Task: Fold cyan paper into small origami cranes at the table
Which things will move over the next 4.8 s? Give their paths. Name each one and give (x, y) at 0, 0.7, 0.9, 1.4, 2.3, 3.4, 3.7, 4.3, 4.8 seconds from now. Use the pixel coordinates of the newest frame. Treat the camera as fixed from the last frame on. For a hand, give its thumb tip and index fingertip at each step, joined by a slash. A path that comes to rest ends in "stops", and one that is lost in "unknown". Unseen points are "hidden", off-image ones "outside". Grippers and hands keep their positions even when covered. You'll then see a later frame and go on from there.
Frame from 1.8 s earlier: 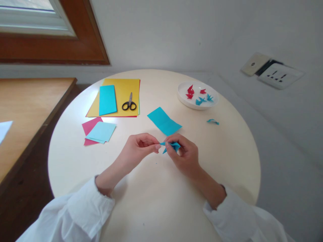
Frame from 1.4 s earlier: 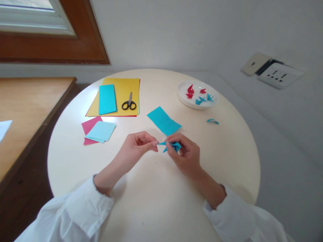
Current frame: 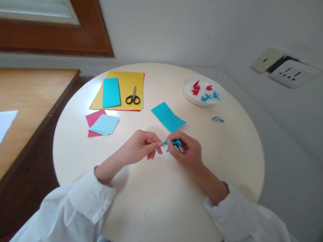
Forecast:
partly folded cyan paper crane: (173, 144) (172, 146) (172, 146) (172, 147) (171, 146) (168, 139) (168, 139) (168, 138) (165, 136)
left hand: (166, 144)/(161, 154) (160, 150)/(161, 154) (159, 151)/(158, 156) (165, 151)/(156, 160) (164, 146)/(158, 159) (164, 143)/(163, 148) (163, 144)/(163, 148) (164, 143)/(164, 147) (159, 139)/(159, 146)
right hand: (169, 142)/(169, 145) (168, 146)/(167, 147) (169, 146)/(168, 146) (166, 147)/(167, 148) (165, 144)/(166, 146) (167, 139)/(166, 141) (167, 139)/(166, 141) (167, 137)/(165, 140) (165, 138)/(164, 139)

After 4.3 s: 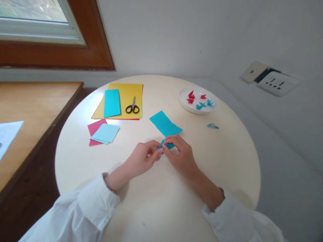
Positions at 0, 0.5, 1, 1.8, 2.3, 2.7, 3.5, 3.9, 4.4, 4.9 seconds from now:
partly folded cyan paper crane: (166, 145) (163, 143) (161, 143) (156, 147) (155, 145) (154, 145) (157, 146) stops
left hand: (161, 150)/(162, 153) (157, 146)/(157, 153) (157, 146)/(156, 154) (160, 145)/(159, 143) (160, 143)/(160, 143) (159, 144)/(157, 146) (162, 144)/(154, 147) (164, 145)/(154, 147) (163, 145)/(155, 148) (161, 146)/(154, 146)

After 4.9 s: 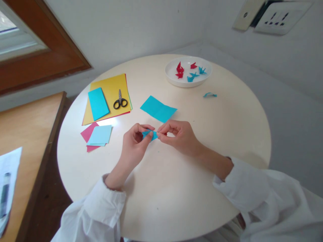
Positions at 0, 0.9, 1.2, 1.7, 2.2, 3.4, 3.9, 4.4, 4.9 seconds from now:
partly folded cyan paper crane: (151, 134) (151, 135) (150, 135) (147, 133) (147, 134) (156, 127) stops
left hand: (155, 133)/(148, 135) (155, 132)/(146, 137) (154, 132)/(147, 132) (151, 130)/(142, 128) (153, 131)/(147, 130) (153, 132)/(152, 134) (159, 132)/(153, 133) (157, 130)/(150, 131) (154, 132)/(150, 130)
right hand: (158, 135)/(162, 137) (158, 135)/(162, 137) (157, 135)/(162, 137) (156, 132)/(161, 129) (154, 134)/(157, 129) (159, 129)/(158, 127) (159, 128)/(159, 128) (159, 130)/(154, 129) (159, 129)/(149, 129)

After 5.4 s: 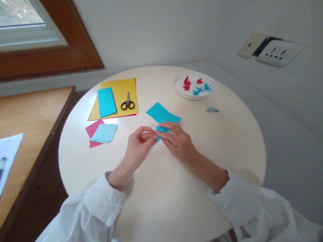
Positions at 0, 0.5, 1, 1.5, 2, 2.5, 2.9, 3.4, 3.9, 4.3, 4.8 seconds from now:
left hand: (160, 137)/(154, 135) (156, 139)/(153, 134) (156, 137)/(155, 137) (159, 138)/(154, 135) (156, 136)/(154, 133) (156, 140)/(160, 132) (157, 135)/(157, 135) (160, 136)/(157, 139) (158, 135)/(158, 143) (154, 130)/(156, 141) (159, 135)/(155, 137)
right hand: (163, 135)/(154, 134) (164, 132)/(161, 127) (161, 136)/(161, 136) (161, 136)/(163, 134) (163, 135)/(164, 133) (167, 130)/(164, 129) (161, 135)/(162, 130) (158, 137)/(161, 136) (159, 138)/(162, 136) (158, 139)/(161, 137) (160, 136)/(163, 134)

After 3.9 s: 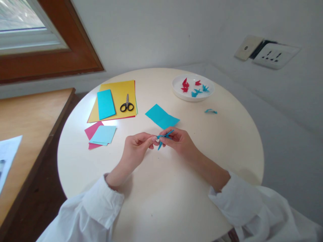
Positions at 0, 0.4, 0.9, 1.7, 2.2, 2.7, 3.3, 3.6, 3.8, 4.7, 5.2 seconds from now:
left hand: (158, 137)/(157, 144) (153, 132)/(155, 143) (158, 136)/(154, 139) (158, 140)/(157, 141) (159, 142)/(157, 145) (161, 140)/(157, 142) (161, 139)/(157, 137) (160, 139)/(156, 139) (160, 139)/(156, 139) (161, 139)/(157, 136) (161, 139)/(157, 133)
right hand: (158, 140)/(161, 137) (158, 140)/(161, 138) (159, 137)/(162, 136) (160, 138)/(163, 139) (163, 141)/(168, 142) stops

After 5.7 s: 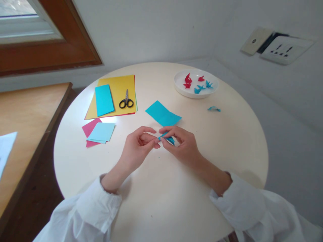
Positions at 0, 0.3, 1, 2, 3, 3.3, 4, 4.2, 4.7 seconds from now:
partly folded cyan paper crane: (166, 138) (163, 136) (160, 135) (153, 138) stops
left hand: (163, 138)/(156, 135) (162, 138)/(155, 135) (159, 136)/(148, 138) (158, 139)/(158, 135) (157, 136)/(154, 140) (158, 137)/(153, 141) (158, 138)/(153, 142) (158, 138)/(153, 142) (158, 138)/(154, 139)
right hand: (162, 139)/(165, 142) (160, 139)/(162, 140) (161, 136)/(160, 137) (163, 138)/(159, 136) (161, 140)/(161, 140) (160, 140)/(161, 142) (158, 140)/(164, 144) (159, 140)/(164, 145) (159, 140)/(167, 142)

